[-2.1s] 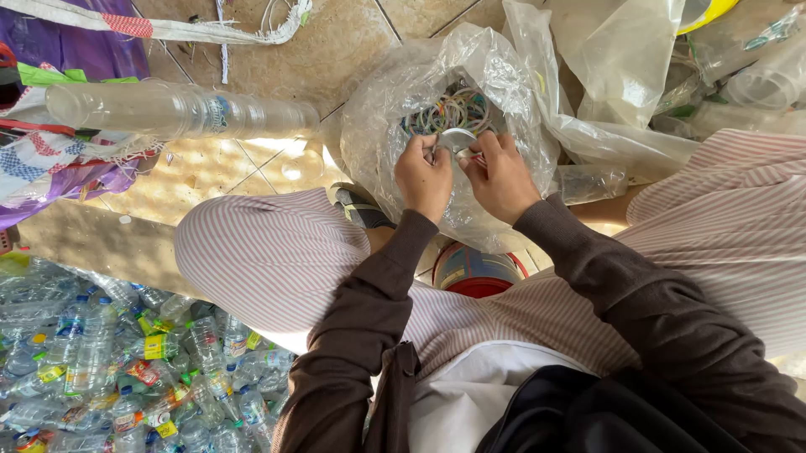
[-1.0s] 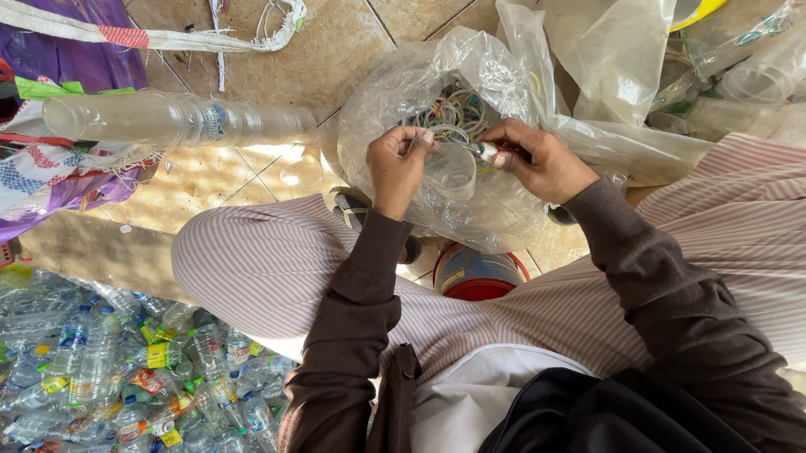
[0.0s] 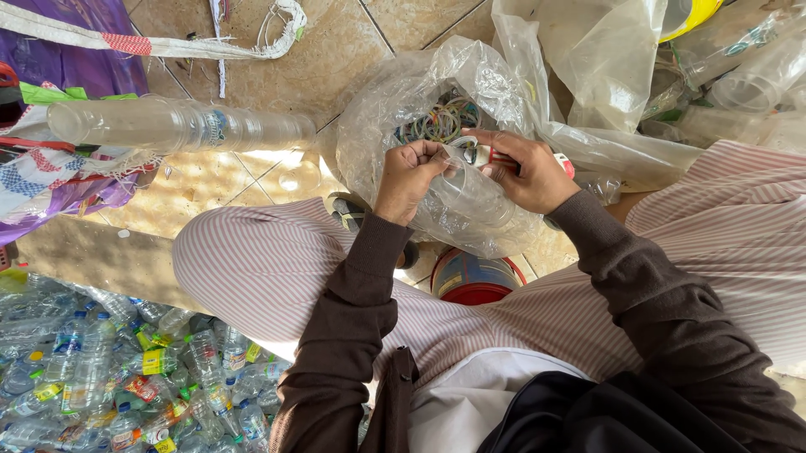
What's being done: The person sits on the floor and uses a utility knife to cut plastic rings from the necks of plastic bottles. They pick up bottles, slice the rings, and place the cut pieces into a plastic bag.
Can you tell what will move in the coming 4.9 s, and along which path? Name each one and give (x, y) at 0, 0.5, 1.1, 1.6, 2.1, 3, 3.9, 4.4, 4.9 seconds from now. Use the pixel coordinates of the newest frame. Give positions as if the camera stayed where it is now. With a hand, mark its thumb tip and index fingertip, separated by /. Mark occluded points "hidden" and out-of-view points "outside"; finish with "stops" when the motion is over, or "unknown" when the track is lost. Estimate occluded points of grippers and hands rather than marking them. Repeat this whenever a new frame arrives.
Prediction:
red, white and black utility knife: (506, 159) (493, 164) (501, 157) (525, 191) (534, 180) (524, 184) (528, 178) (577, 119) (706, 106)
clear plastic cup: (470, 189) (512, 248) (472, 161) (474, 174) (489, 150) (482, 155) (491, 136) (286, 158) (299, 160)
left hand: (449, 156)/(449, 156) (507, 227)/(510, 218) (449, 156)/(449, 160) (307, 164)/(309, 165) (351, 191)/(343, 183) (348, 170)/(331, 157) (490, 170)/(490, 128) (256, 165)/(241, 173) (284, 161)/(262, 159)
right hand: (481, 167)/(471, 139) (466, 165)/(472, 143) (464, 182)/(475, 124) (481, 162)/(497, 162) (497, 136)/(504, 137) (494, 143)/(504, 140) (504, 126)/(514, 145) (545, 126)/(570, 98) (661, 105)/(700, 77)

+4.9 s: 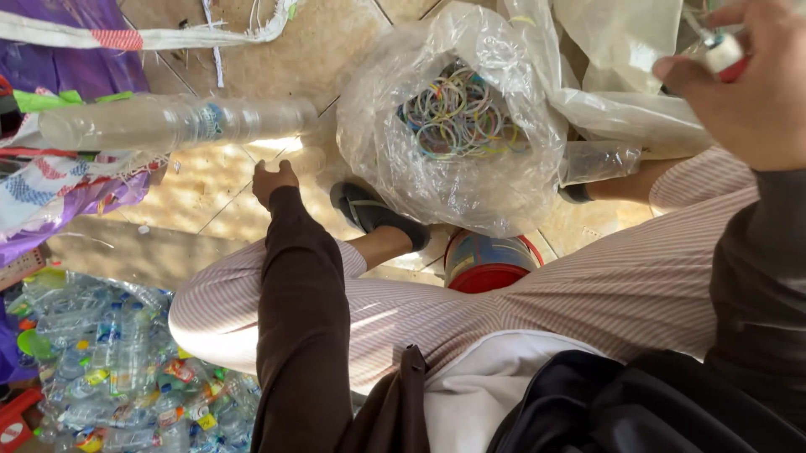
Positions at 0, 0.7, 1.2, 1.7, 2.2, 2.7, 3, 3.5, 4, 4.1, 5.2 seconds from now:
red, white and black utility knife: (723, 54) (670, 133) (612, 94) (547, 146) (520, 164) (505, 164) (478, 141) (513, 154) (525, 137) (526, 135) (502, 158)
clear plastic cup: (600, 162) (578, 157) (523, 109) (458, 127) (458, 129) (427, 117) (399, 117) (409, 115) (409, 131) (408, 132) (402, 138)
left hand: (284, 163)/(263, 164) (305, 121)/(276, 122) (512, 191)/(485, 139) (470, 155)/(474, 159) (459, 144)/(417, 99) (443, 127)/(443, 124) (431, 129)/(416, 127) (428, 145)/(414, 140) (423, 160)/(419, 156) (426, 160)/(419, 154) (429, 160)/(434, 167)
right hand: (669, 60)/(713, 20) (604, 162)/(604, 147) (572, 137)/(570, 87) (504, 120)/(514, 116) (484, 149)/(493, 147) (464, 145)/(483, 132) (461, 151)/(473, 134) (455, 163)/(466, 133) (457, 161)/(467, 128) (457, 160)/(467, 126) (445, 176)/(455, 145)

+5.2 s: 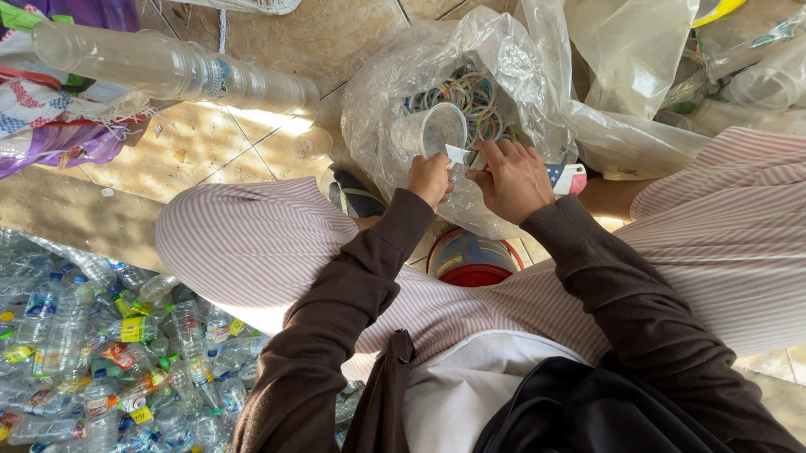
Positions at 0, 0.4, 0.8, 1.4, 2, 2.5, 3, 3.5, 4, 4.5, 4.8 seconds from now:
red, white and black utility knife: (523, 170) (601, 147) (513, 192) (507, 143) (533, 133) (514, 137) (539, 155) (539, 165) (538, 173) stops
clear plastic cup: (431, 131) (422, 162) (429, 148) (457, 141) (482, 138) (475, 140) (488, 139) (489, 171) (483, 182) (480, 191) (486, 174)
left hand: (446, 160)/(448, 167) (430, 183)/(420, 189) (434, 171)/(435, 178) (462, 170)/(460, 181) (470, 150)/(450, 146) (456, 135)/(453, 133) (500, 180)/(499, 139) (497, 174)/(496, 164) (493, 168)/(485, 163) (483, 144)/(486, 144) (518, 176)/(477, 118)
right hand: (465, 176)/(479, 148) (535, 133)/(548, 112) (476, 197)/(477, 170) (483, 154)/(496, 145) (513, 137)/(518, 129) (492, 148)/(509, 126) (515, 140)/(518, 136) (514, 144)/(514, 142) (516, 154)/(514, 151) (507, 153)/(508, 154) (504, 145)/(504, 146)

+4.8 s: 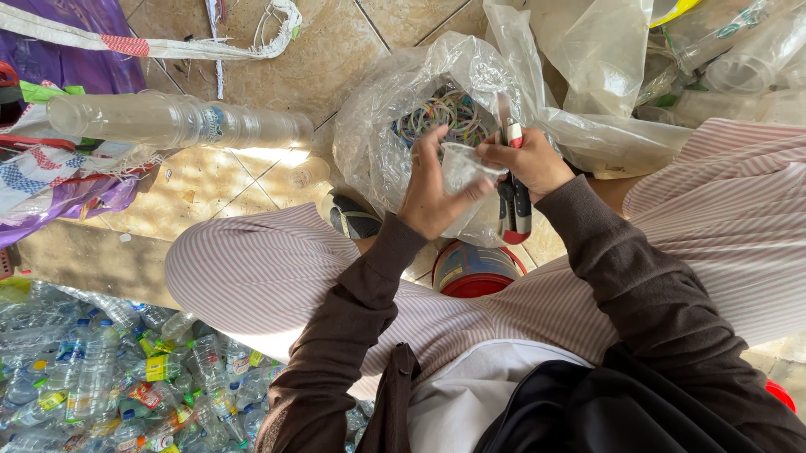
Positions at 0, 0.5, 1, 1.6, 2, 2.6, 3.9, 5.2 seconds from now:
red, white and black utility knife: (514, 176) (488, 155) (489, 159) (488, 160) (487, 157) (485, 151) (519, 150) (522, 152)
clear plastic cup: (467, 180) (429, 153) (432, 156) (425, 146) (430, 145) (430, 152) (415, 147) (444, 162)
left hand: (491, 180)/(448, 128) (443, 152)/(395, 118) (449, 167)/(420, 129) (431, 158)/(426, 125) (441, 161)/(436, 130) (399, 140)/(432, 112) (401, 128)/(410, 133) (425, 141)/(437, 142)
right hand: (480, 150)/(481, 150) (473, 155)/(484, 147) (474, 160)/(488, 160) (470, 159)/(492, 159) (472, 157)/(491, 151) (481, 151)/(462, 109) (480, 169)/(475, 135) (491, 172)/(498, 136)

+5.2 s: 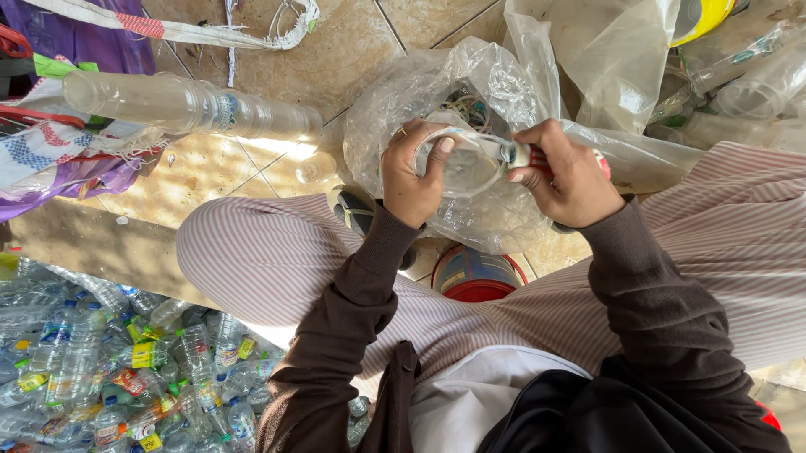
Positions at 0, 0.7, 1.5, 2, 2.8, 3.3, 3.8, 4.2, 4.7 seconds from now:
red, white and black utility knife: (539, 157) (523, 174) (515, 191) (515, 180) (513, 190) (507, 198) (508, 185) (512, 190) (518, 207)
clear plastic cup: (461, 161) (455, 168) (451, 172) (461, 182) (464, 195) (460, 208) (459, 196) (449, 200) (449, 214)
left hand: (444, 138)/(456, 140) (457, 147)/(457, 145) (454, 153)/(457, 157) (467, 157)/(472, 162) (465, 167)/(469, 173) (464, 181)/(470, 191) (462, 170)/(473, 174) (456, 173)/(459, 182) (456, 189)/(460, 198)
right hand: (506, 175)/(517, 139) (503, 189)/(484, 146) (502, 208)/(480, 159) (493, 201)/(488, 159) (506, 203)/(484, 170) (501, 213)/(478, 177) (504, 197)/(485, 166) (506, 204)/(482, 159) (507, 221)/(473, 173)

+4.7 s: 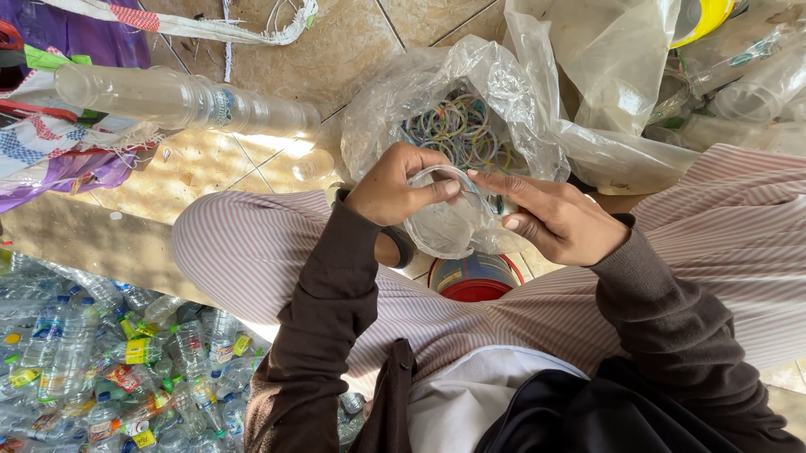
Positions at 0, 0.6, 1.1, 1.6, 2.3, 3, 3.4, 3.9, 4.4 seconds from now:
red, white and black utility knife: (516, 205) (522, 206) (515, 213) (518, 209) (505, 216) (574, 102) (528, 145) (498, 174) (497, 170)
clear plastic cup: (447, 211) (452, 213) (451, 212) (454, 215) (450, 224) (445, 226) (454, 175) (470, 158) (470, 154)
left hand: (454, 187)/(457, 195) (456, 189)/(459, 200) (458, 187)/(464, 193) (455, 190)/(459, 199) (459, 199)/(459, 211) (450, 211)/(456, 206) (439, 157)/(440, 150) (454, 157)/(450, 166) (451, 158)/(450, 163)
right hand: (505, 218)/(471, 171) (503, 228)/(476, 181) (511, 233)/(476, 173) (500, 224)/(474, 182) (496, 225)/(464, 183) (572, 106)/(570, 78) (522, 144)/(534, 140) (476, 172)/(494, 161) (475, 168)/(489, 159)

